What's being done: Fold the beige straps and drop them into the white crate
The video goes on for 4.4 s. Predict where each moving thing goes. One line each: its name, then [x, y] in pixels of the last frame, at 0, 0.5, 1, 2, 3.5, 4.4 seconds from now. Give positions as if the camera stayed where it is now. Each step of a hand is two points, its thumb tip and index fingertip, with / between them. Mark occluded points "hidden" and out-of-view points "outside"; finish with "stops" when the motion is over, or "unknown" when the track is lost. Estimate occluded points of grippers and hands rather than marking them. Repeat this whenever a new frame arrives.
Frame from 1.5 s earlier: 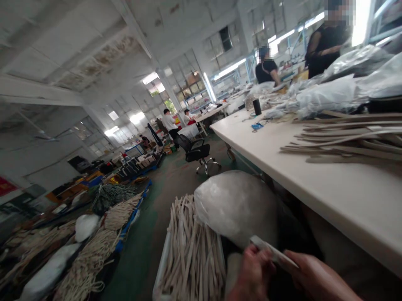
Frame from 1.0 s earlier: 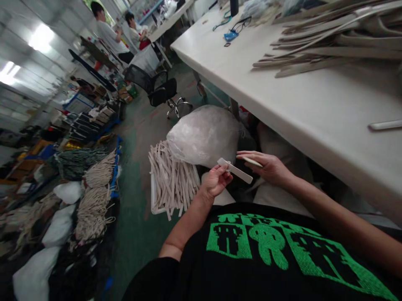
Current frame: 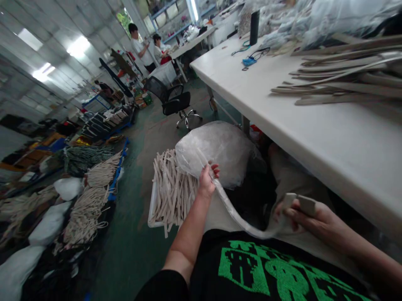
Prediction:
beige strap: [242, 223] [254, 230] [248, 220] [149, 194] hidden hidden
beige strap: [269, 175] [275, 151] [269, 172] [281, 183] [275, 188] [252, 187]
left hand: [207, 165]/[211, 163] [252, 191]/[258, 190] [254, 190]/[257, 196] [150, 183]/[145, 178] [235, 193]/[229, 191] [249, 203]/[251, 206]

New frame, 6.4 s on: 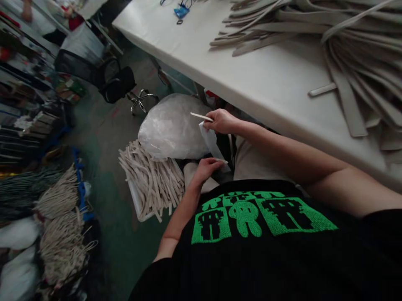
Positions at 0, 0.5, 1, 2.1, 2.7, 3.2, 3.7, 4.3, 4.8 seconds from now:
beige strap: [202, 117] [211, 117] [211, 150] [204, 155] [196, 147] [181, 149] [190, 147] [194, 152] [203, 159]
clear plastic sleeve: [212, 144] [202, 148] [195, 147] [197, 150] [178, 145] [176, 144] [174, 144] [175, 154] [185, 159]
left hand: [223, 163]/[223, 165] [213, 153]/[210, 156] [198, 143]/[200, 147] [199, 148]/[202, 152] [187, 147]/[185, 148] unknown
right hand: [204, 126]/[205, 128] [208, 126]/[209, 132] [206, 162]/[214, 169] [204, 163]/[206, 169] [207, 148]/[215, 158] [213, 141]/[212, 145] [211, 153]/[213, 160] [208, 154]/[212, 160] [212, 161]/[221, 165]

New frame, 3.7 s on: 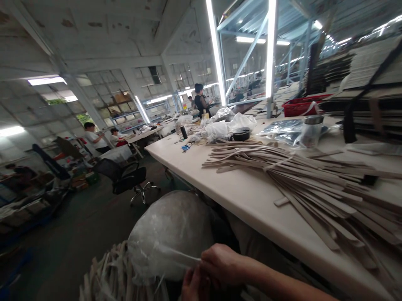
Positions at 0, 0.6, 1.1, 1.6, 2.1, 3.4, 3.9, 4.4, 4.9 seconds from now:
beige strap: [185, 258] [190, 266] [201, 280] [198, 268] [231, 300] [200, 255] outside outside outside
clear plastic sleeve: [170, 253] [168, 267] [179, 277] [190, 268] [223, 284] [200, 255] outside outside outside
right hand: [208, 267]/[212, 281] [206, 269]/[211, 282] [212, 283]/[225, 294] [210, 281]/[220, 291] unknown

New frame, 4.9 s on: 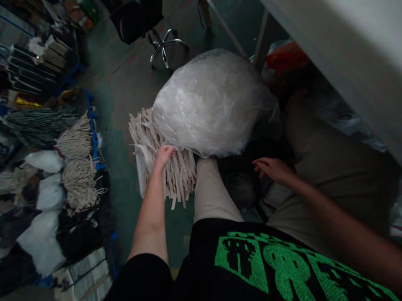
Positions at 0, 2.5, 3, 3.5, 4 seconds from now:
clear plastic sleeve: hidden hidden [248, 147] [256, 175] [267, 181]
large translucent plastic bag: [210, 105] hidden [216, 127] stops
right hand: [256, 163]/[251, 164] [235, 141]/[234, 144] [247, 160]/[242, 160] [264, 201]/[254, 198] [260, 178]/[251, 179]

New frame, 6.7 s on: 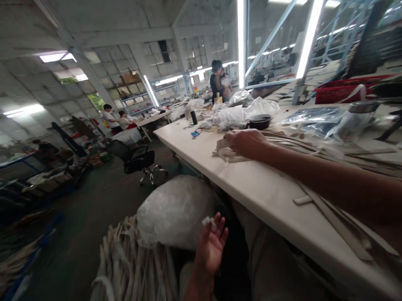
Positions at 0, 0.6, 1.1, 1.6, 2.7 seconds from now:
bunch of beige straps: [227, 146] [251, 266] [252, 258] [232, 249] [229, 250]
clear plastic sleeve: [208, 222] [199, 227] [236, 251] [209, 247] [205, 235]
left hand: [211, 222]/[212, 221] [204, 223]/[205, 222] [257, 263]/[259, 258] [223, 244]/[222, 245] [207, 231]/[207, 237]
right hand: [230, 145]/[229, 141] outside/[287, 292] outside [243, 276]/[243, 290] [245, 269]/[252, 281]

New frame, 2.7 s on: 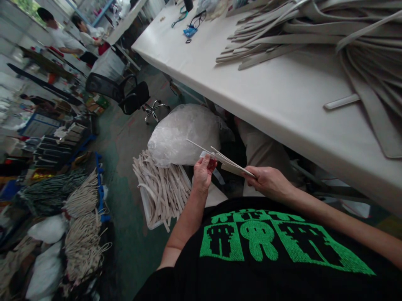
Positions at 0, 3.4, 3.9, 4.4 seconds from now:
bunch of beige straps: [229, 164] [230, 168] [221, 167] [218, 163]
right hand: [243, 175]/[247, 181] [237, 175]/[238, 173] [238, 174]/[240, 174] [236, 166]/[238, 169]

